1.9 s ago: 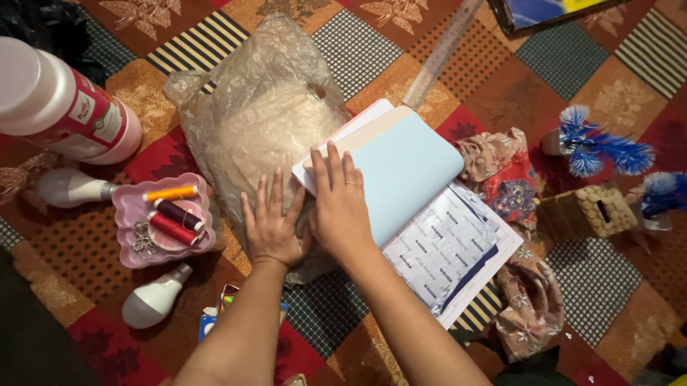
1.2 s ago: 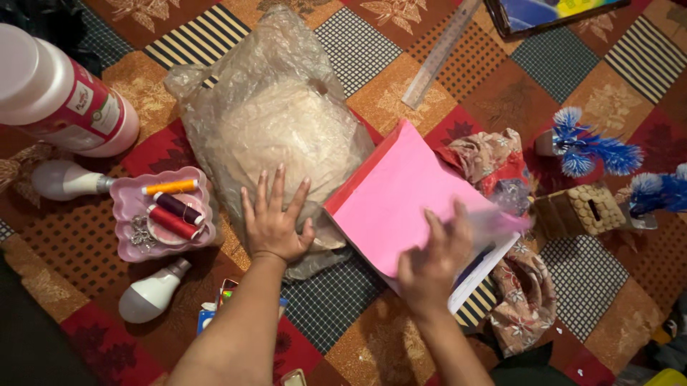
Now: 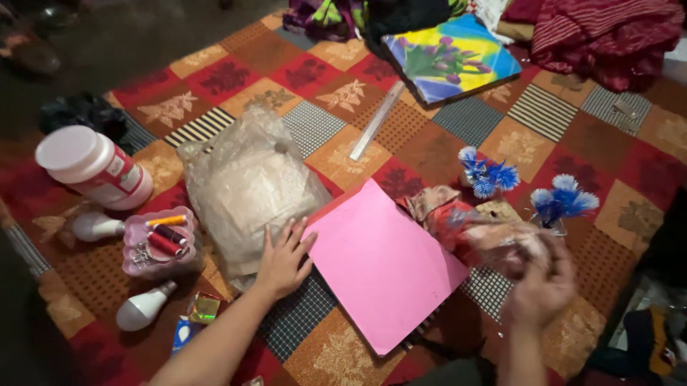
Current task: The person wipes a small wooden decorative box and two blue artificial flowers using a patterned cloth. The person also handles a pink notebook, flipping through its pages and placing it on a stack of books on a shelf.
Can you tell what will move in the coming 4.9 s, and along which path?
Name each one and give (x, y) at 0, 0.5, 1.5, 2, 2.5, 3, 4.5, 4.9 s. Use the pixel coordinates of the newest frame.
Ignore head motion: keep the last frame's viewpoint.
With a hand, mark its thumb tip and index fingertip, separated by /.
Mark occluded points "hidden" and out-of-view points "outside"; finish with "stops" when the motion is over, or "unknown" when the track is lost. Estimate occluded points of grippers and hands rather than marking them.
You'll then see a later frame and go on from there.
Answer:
red and peach floral cloth: (478, 231) (391, 185) (392, 203) (362, 154) stops
right hand: (538, 250)/(546, 235) (373, 225)/(370, 203) (387, 234)/(392, 206) (365, 220)/(361, 202) (360, 194)/(361, 175) (369, 187)/(367, 180) (377, 184)/(367, 176) (372, 182)/(368, 179)

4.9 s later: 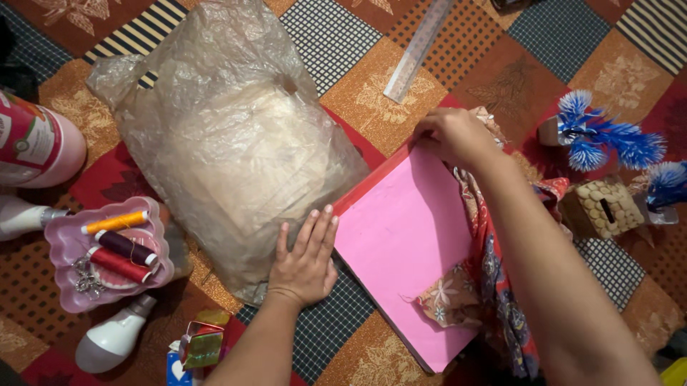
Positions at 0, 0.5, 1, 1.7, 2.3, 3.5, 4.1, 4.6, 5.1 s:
pink notebook: (413, 244) (413, 244) (413, 244) (413, 244) (413, 244) (436, 228) (408, 222) stops
red and peach floral cloth: (496, 257) (496, 257) (508, 235) (491, 256) (565, 315) (590, 329) (496, 266) (444, 186) (513, 228)
left hand: (328, 260)/(332, 217) (328, 261)/(332, 218) (329, 258)/(331, 215) (328, 257)/(328, 215) (329, 257)/(331, 214) (336, 255)/(334, 217) (341, 269)/(355, 230) (339, 265)/(357, 232) (336, 258)/(357, 229)
right hand: (420, 146)/(415, 140) (425, 150)/(414, 139) (492, 206)/(497, 184) (372, 210)/(383, 179) (495, 244)/(552, 227) (538, 194)/(556, 165) (503, 263)/(501, 234) (415, 169)/(409, 140) (518, 219)/(514, 201)

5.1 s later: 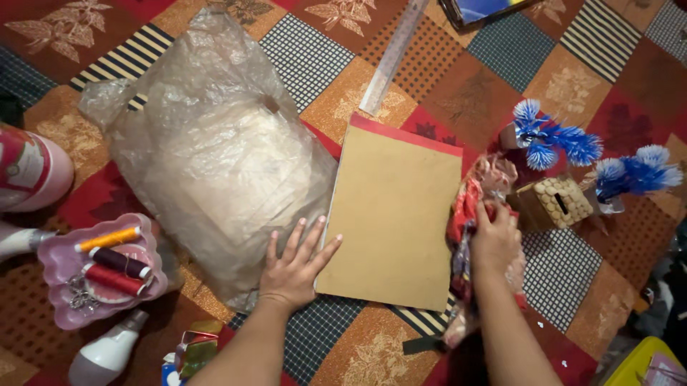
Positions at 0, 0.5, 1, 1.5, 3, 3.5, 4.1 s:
pink notebook: (392, 212) (392, 212) (614, 351) hidden hidden hidden hidden
red and peach floral cloth: (481, 231) (474, 273) stops
left hand: (319, 267)/(338, 237) (313, 267)/(322, 228) (335, 268)/(329, 233) unknown
right hand: (485, 223)/(480, 206) (329, 309)/(333, 252) outside unknown

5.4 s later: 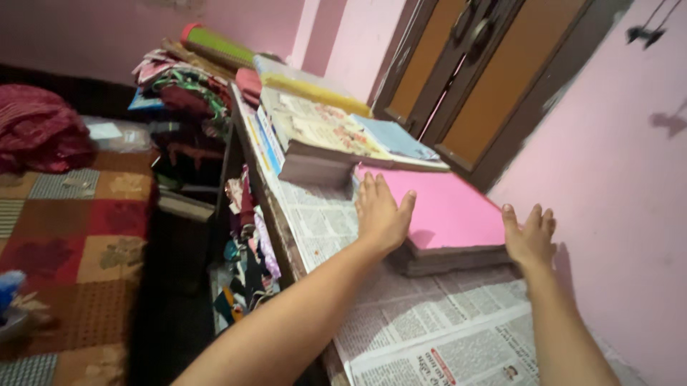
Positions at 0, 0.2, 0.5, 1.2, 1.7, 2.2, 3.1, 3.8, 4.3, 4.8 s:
left hand: (413, 196)/(376, 174) (406, 183)/(372, 154) (249, 155)/(220, 102) outside outside outside outside outside outside outside
right hand: (508, 210)/(541, 206) (549, 190)/(564, 188) (561, 110)/(582, 100) outside outside outside unknown

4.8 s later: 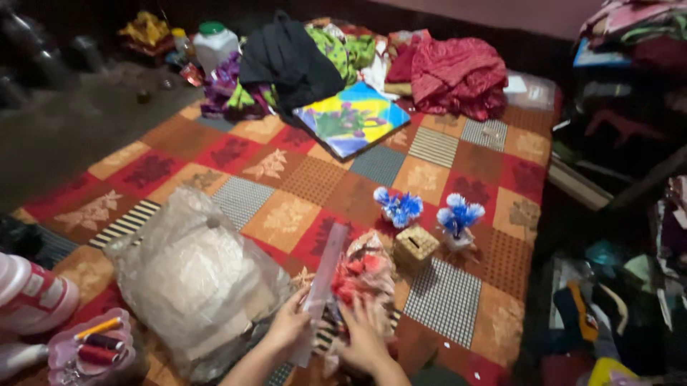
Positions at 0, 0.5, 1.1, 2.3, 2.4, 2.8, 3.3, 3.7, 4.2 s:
red and peach floral cloth: (363, 281) (422, 247) outside hidden hidden hidden hidden hidden hidden
clear plastic ruler: (320, 292) (362, 271) outside hidden hidden hidden hidden hidden outside
left hand: (313, 311)/(315, 287) (371, 284)/(400, 243) (578, 296)/outside unknown
right hand: (347, 338)/(345, 305) (410, 308)/(422, 275) outside unknown

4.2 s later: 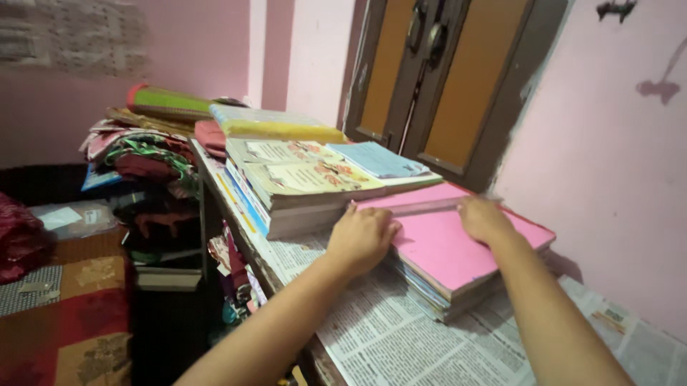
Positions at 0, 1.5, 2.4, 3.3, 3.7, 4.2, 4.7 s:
left hand: (393, 226)/(386, 224) (381, 218)/(374, 215) (370, 216)/(368, 205) outside outside outside outside
right hand: (466, 207)/(466, 197) (422, 211)/(431, 196) (414, 221)/(424, 188) outside outside outside outside

